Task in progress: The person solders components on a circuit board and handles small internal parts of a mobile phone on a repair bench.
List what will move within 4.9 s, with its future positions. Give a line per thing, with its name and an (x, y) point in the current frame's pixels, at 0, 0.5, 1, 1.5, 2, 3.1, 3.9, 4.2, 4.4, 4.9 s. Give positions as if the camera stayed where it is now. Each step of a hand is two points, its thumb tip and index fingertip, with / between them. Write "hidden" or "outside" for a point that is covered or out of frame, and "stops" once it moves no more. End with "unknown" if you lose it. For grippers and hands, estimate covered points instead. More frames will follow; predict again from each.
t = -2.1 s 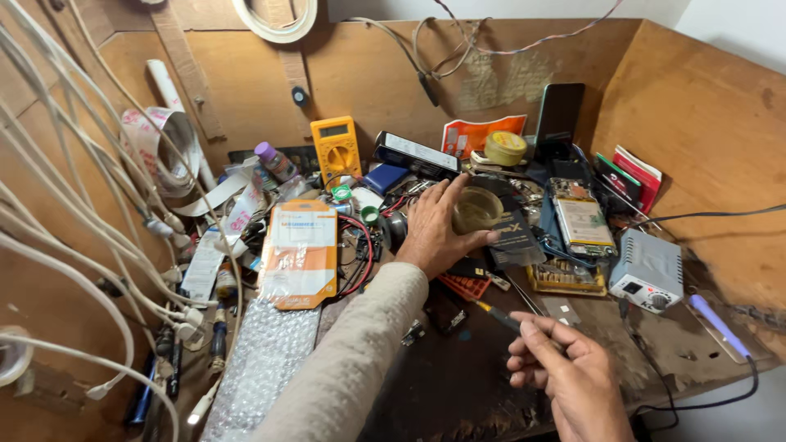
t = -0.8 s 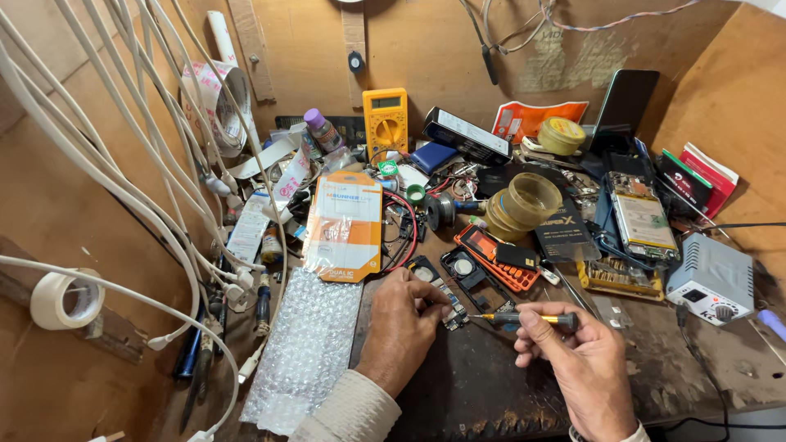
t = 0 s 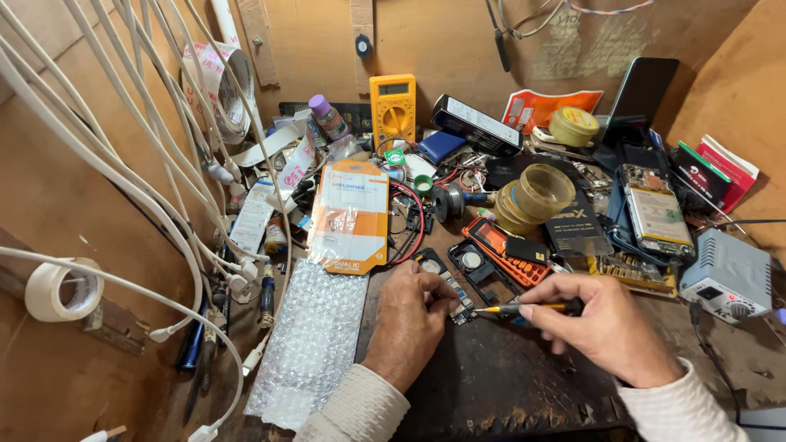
yellow and black screwdriver: (526, 309) (514, 303) (513, 303) (519, 302) (511, 300) (516, 303) (516, 300) (517, 298) (521, 298) (540, 291)
right hand: (523, 309)/(524, 309) (529, 312)/(516, 295) (537, 315)/(524, 299) (547, 310)/(532, 294) (534, 311)/(520, 295) (532, 311)/(525, 292) (518, 285)/(526, 284) (522, 283)/(536, 291) (530, 281)/(536, 283) (509, 324)/(537, 293)

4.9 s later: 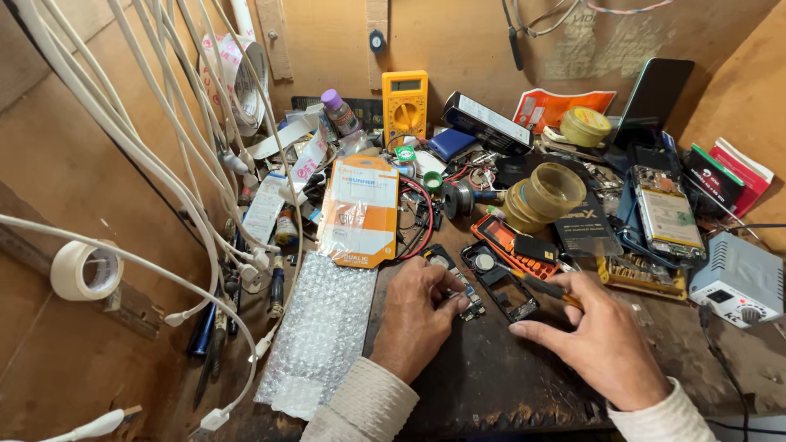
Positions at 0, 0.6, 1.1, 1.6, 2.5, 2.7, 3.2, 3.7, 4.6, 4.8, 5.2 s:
yellow and black screwdriver: (547, 289) (546, 261) (596, 257) (580, 276) (571, 268) stops
purple soldering iron: hidden outside outside outside outside outside (698, 320) (592, 306) (573, 308) stops
small phone circuit board: (458, 284) (456, 284) (460, 281) (464, 282) (481, 296) (471, 295) (460, 285) (456, 280) (447, 278) stops
black phone frame with speaker: (500, 281) (482, 266) stops
left hand: (465, 300)/(456, 292) (464, 301)/(453, 293) (467, 291)/(452, 291) (465, 289)/(453, 289) (470, 263)/(489, 247) (449, 283)/(470, 263) (460, 295)/(458, 284) (463, 294)/(455, 283) (453, 290)/(448, 279) (457, 295)/(449, 282) (457, 297)/(451, 285)
right hand: (516, 319)/(545, 290) (554, 281)/(564, 273) (595, 269)/(610, 272) (608, 261)/(640, 257) outside outside (741, 322)/(724, 300) (567, 296)/(554, 288) (540, 307)/(535, 303) stops

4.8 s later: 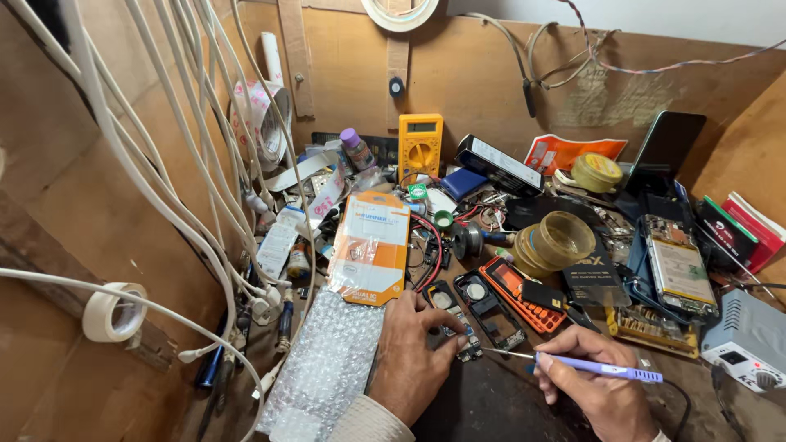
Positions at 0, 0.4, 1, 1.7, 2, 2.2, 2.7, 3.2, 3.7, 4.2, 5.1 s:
left hand: (465, 344)/(457, 330) (465, 346)/(459, 333) (466, 347)/(460, 337) (468, 347)/(461, 338) (468, 348)/(462, 338) (468, 346)/(461, 339) (467, 346)/(460, 338) (468, 345)/(461, 338) (468, 346)/(461, 338) (473, 368)/(461, 341) (463, 348)/(458, 335)

